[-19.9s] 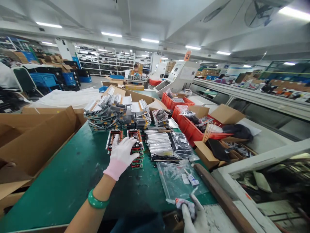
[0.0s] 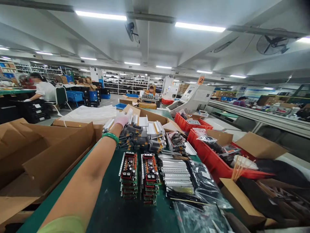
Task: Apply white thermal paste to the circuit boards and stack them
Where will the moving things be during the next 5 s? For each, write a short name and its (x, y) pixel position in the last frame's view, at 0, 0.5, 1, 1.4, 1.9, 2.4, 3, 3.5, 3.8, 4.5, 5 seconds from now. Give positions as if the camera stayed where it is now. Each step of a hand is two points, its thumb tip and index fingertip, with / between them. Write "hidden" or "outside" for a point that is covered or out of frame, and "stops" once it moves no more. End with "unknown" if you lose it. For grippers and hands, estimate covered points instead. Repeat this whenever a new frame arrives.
aluminum heat sink with amber tape strip: (127, 113) (122, 118) (143, 225) outside outside outside outside outside outside outside outside
left hand: (132, 111)/(129, 113) (120, 131)/(118, 130) outside outside outside outside outside outside outside (105, 227)/(107, 222) outside

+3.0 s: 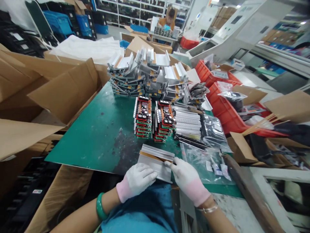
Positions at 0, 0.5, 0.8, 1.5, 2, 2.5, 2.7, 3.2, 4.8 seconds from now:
aluminum heat sink with amber tape strip: (156, 162) (155, 163) (148, 157) (149, 161) (149, 161) (149, 157) (148, 156) (148, 155) (154, 162)
thin black strip: (159, 159) (156, 160) (170, 171) (179, 172) (179, 174) (176, 171) (175, 170) (165, 167) hidden
left hand: (156, 177)/(157, 176) (155, 177)/(156, 176) (147, 170)/(149, 170) (121, 152)/(122, 149) (129, 162)/(133, 162) (152, 178)/(155, 174) (151, 173)/(154, 171) (148, 171)/(153, 170) (76, 227)/(64, 229)
right hand: (176, 167)/(165, 164) (170, 168)/(159, 163) (186, 176)/(180, 177) (191, 177)/(187, 176) (192, 181)/(188, 181) (191, 174)/(186, 174) (191, 173)/(185, 173) (180, 170)/(175, 171) (174, 168)/(176, 165)

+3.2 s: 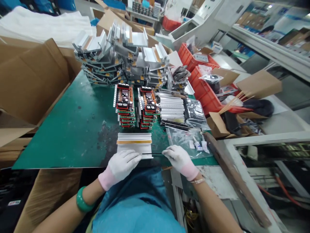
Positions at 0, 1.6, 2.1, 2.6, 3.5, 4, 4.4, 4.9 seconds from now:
aluminum heat sink with amber tape strip: (135, 145) (141, 151) stops
left hand: (136, 160)/(141, 158) (67, 228)/outside outside outside (101, 216)/(99, 216) (113, 207)/(109, 210) (111, 206)/(108, 208) (109, 212)/(105, 215)

